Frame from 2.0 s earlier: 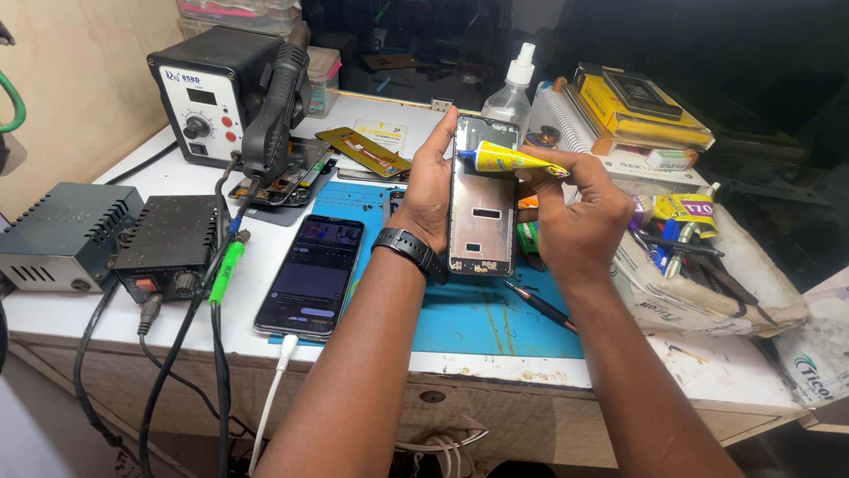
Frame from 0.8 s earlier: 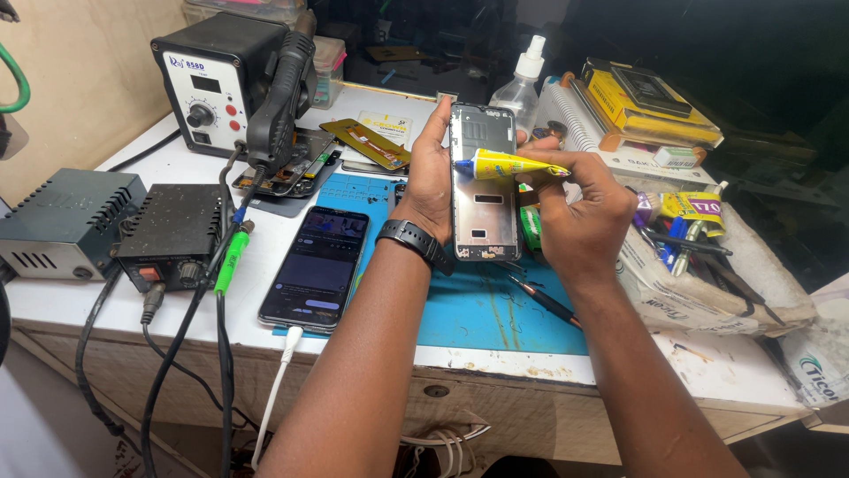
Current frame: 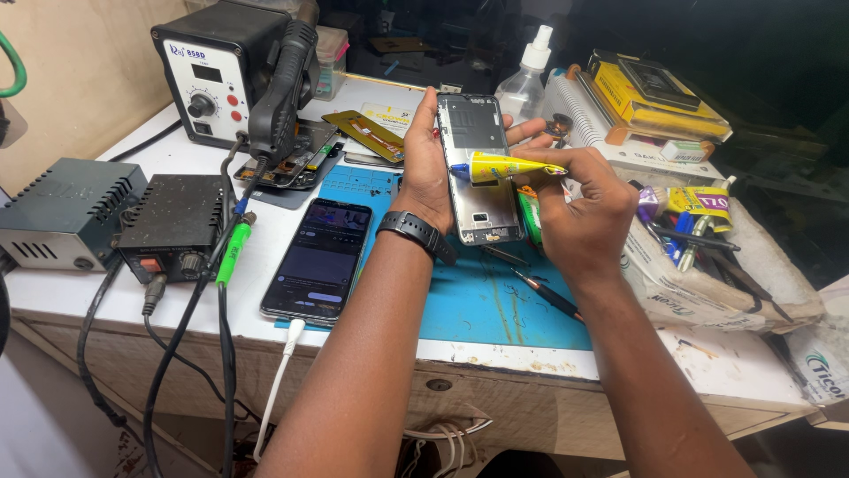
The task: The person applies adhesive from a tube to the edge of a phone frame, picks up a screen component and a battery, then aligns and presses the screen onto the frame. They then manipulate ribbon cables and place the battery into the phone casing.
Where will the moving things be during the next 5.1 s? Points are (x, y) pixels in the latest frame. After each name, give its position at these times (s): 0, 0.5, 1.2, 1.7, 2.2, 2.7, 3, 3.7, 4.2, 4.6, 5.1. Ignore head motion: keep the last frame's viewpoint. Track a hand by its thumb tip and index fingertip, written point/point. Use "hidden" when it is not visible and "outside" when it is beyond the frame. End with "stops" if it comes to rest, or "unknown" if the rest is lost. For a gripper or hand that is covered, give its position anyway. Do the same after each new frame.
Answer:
black and silver phone frame: (478, 170) (466, 161) (452, 154) (452, 153) (453, 153) (449, 153) (445, 152) (440, 148) stops
yellow adhesive tube: (503, 167) (496, 176) (493, 188) (497, 187) (496, 187) (496, 187) (494, 191) (493, 194) (496, 196) (495, 198) (525, 187)
left hand: (428, 92)/(508, 112) (404, 91)/(489, 106) (384, 94)/(468, 102) (384, 92)/(467, 103) (385, 95)/(470, 105) (381, 91)/(465, 102) (379, 94)/(462, 100) (372, 97)/(451, 96) (363, 96)/(444, 95) (361, 95)/(441, 94) (366, 88)/(445, 91)
right hand: (548, 174)/(536, 156) (544, 183)/(522, 157) (527, 182)/(513, 166) (531, 183)/(521, 168) (530, 184)/(517, 170) (533, 184)/(519, 171) (533, 186)/(517, 172) (528, 186)/(520, 176) (530, 189)/(520, 176) (540, 195)/(519, 178) (560, 193)/(547, 170)

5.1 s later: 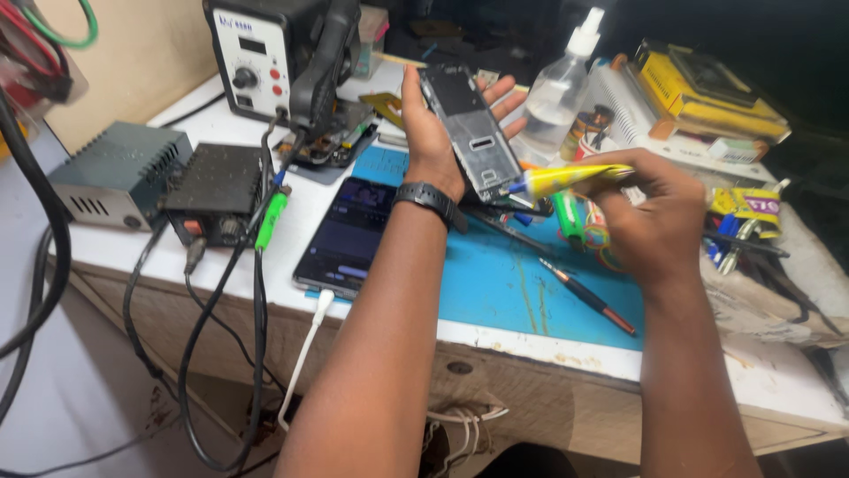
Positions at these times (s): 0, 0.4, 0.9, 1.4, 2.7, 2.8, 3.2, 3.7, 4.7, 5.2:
black and silver phone frame: (471, 131) (495, 140) (554, 149) (566, 160) stops
yellow adhesive tube: (562, 178) (662, 88) (650, 100) (629, 101) (621, 109) (621, 109) (621, 109) (619, 111) (610, 115) (606, 116)
left hand: (406, 70)/(485, 76) (440, 60)/(519, 88) (524, 53)/(561, 97) (545, 68)/(573, 97) (541, 66)/(576, 101) (541, 67)/(576, 99) (542, 68)/(575, 101) (543, 73)/(574, 102) (559, 89)/(554, 99) (562, 94)/(550, 101)
right hand: (598, 185)/(587, 161) (661, 104)/(666, 98) (651, 111)/(661, 102) (632, 117)/(655, 114) (624, 122)/(642, 118) (624, 122)/(640, 120) (625, 122)/(641, 122) (621, 123)/(638, 121) (614, 128)/(627, 125) (609, 129)/(621, 128)

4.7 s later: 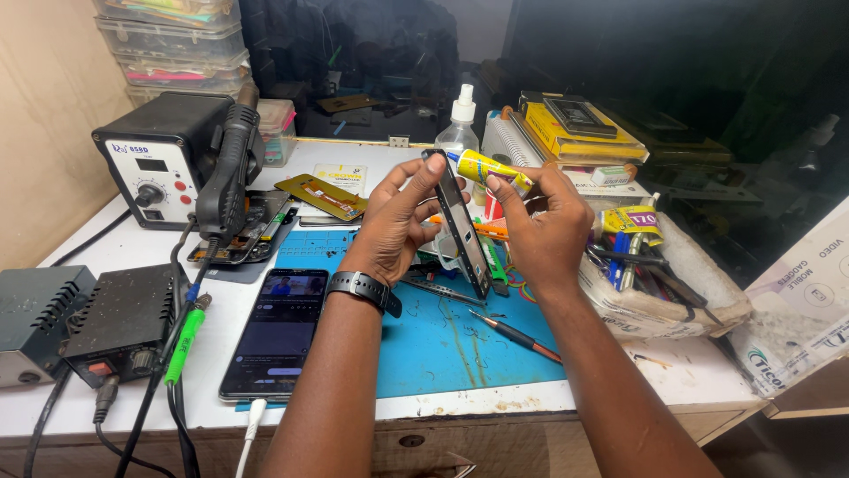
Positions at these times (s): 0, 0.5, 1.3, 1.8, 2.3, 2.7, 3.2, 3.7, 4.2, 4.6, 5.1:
black and silver phone frame: (459, 223) (459, 223) (454, 218) (455, 220) (453, 217) (449, 213) (444, 210) (434, 203) (424, 195) (412, 193) (396, 189)
yellow adhesive tube: (490, 171) (487, 172) (483, 174) (483, 174) (481, 180) (479, 183) (476, 185) (473, 188) (471, 192) (466, 194) (463, 198)
left hand: (437, 161)/(441, 164) (440, 165)/(437, 167) (437, 164)/(429, 167) (436, 167)/(432, 167) (431, 164)/(424, 166) (427, 161)/(418, 163) (420, 159)/(411, 162) (407, 155)/(402, 156) (380, 148)/(383, 155) (361, 146)/(368, 151) (341, 145)/(353, 149)
right hand: (495, 182)/(507, 177) (492, 183)/(503, 180) (488, 185)/(502, 181) (488, 185)/(502, 181) (485, 188)/(498, 181) (484, 191)/(497, 182) (481, 195)/(494, 191) (479, 198)/(493, 196) (475, 201)/(490, 199) (471, 202)/(487, 200) (469, 205)/(485, 202)

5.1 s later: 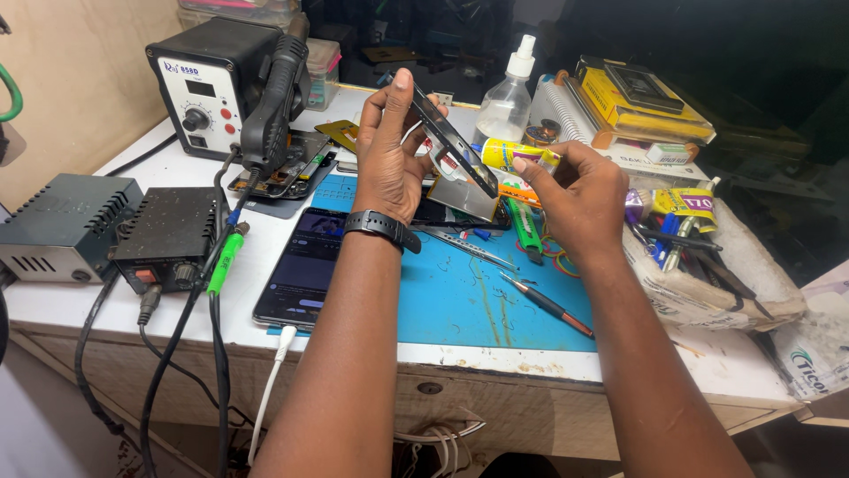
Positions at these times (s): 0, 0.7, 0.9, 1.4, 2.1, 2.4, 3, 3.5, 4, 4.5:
black and silver phone frame: (448, 137) (431, 128) (431, 129) (427, 128) (427, 129) (424, 128) (437, 133) (453, 120) (421, 301) (386, 338)
yellow adhesive tube: (515, 157) (514, 161) (515, 163) (518, 166) (518, 166) (519, 167) (518, 175) (543, 159) (536, 154) (476, 284)
left hand: (401, 82)/(409, 90) (380, 81)/(390, 90) (379, 81)/(390, 91) (379, 82)/(385, 90) (378, 85)/(384, 91) (377, 84)/(383, 88) (408, 81)/(398, 89) (450, 66)/(413, 70) (484, 335)/(409, 301) (442, 376)/(368, 351)
right hand: (520, 164)/(537, 164) (520, 169)/(535, 169) (520, 171)/(534, 169) (523, 174)/(538, 171) (523, 174)/(538, 170) (524, 174)/(539, 172) (521, 184)/(535, 179) (546, 163)/(561, 157) (547, 167)/(553, 143) (481, 288)/(482, 278)

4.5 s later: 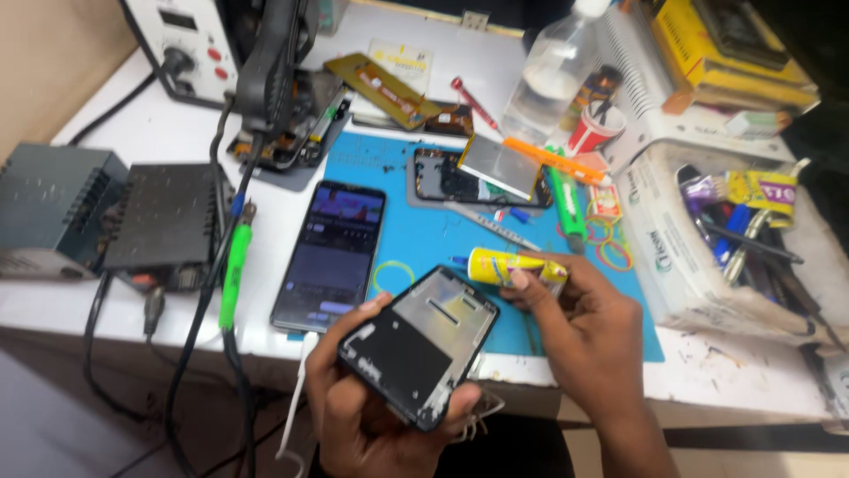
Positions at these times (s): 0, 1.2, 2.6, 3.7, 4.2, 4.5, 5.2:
black and silver phone frame: (419, 344) (413, 330) (415, 331) (515, 424) (483, 358) (475, 314) (468, 304)
yellow adhesive tube: (511, 270) (503, 269) (557, 298) (602, 308) (510, 278) (495, 205) (483, 198)
small blue tube cap: (520, 215) (520, 215) (520, 215) (520, 215) (520, 215) (528, 189) (576, 149)
left hand: (481, 390)/(401, 358) (475, 380)/(396, 343) (481, 381)/(402, 347) (483, 393)/(514, 337) (451, 302)/(474, 301) (431, 225)/(467, 247) (420, 219)/(454, 225)
right hand: (517, 276)/(517, 261) (510, 275)/(518, 260) (568, 310)/(576, 288) (589, 328)/(577, 314) (582, 299)/(556, 265) (529, 208)/(540, 187) (596, 153)/(579, 141)

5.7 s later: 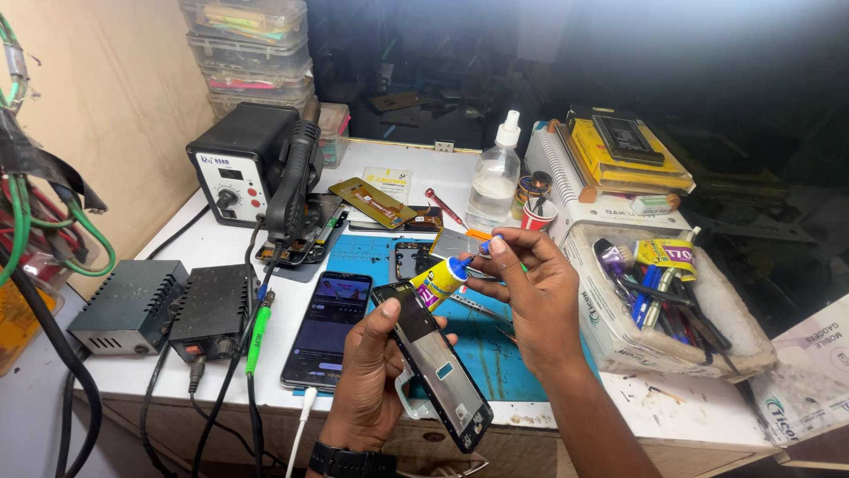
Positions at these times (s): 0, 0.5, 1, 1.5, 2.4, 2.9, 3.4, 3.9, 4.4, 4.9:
black and silver phone frame: (432, 365) (433, 364) (433, 366) (433, 366) (436, 372) (437, 377) (435, 372) (430, 357) (431, 351) (426, 341)
yellow adhesive tube: (436, 283) (432, 286) (432, 287) (432, 286) (448, 296) (451, 300) (588, 198) (515, 247) (473, 233) (473, 233)
small blue tube cap: (486, 247) (483, 249) (485, 249) (486, 250) (478, 284) hidden hidden hidden hidden hidden
left hand: (388, 301)/(424, 303) (385, 299)/(422, 304) (384, 301)/(423, 305) (382, 303)/(421, 306) (393, 304)/(431, 311) (402, 313)/(436, 316) (394, 305)/(435, 301) (385, 297)/(425, 295) (386, 294)/(423, 292) (380, 300)/(417, 293)
right hand: (498, 246)/(493, 235) (496, 250)/(491, 239) (498, 250)/(493, 240) (498, 251)/(494, 241) (477, 273)/(492, 295) (485, 276)/(501, 296) (661, 198)/(646, 223) (547, 215)/(569, 245) (441, 214)/(452, 201) (362, 228)/(381, 185)

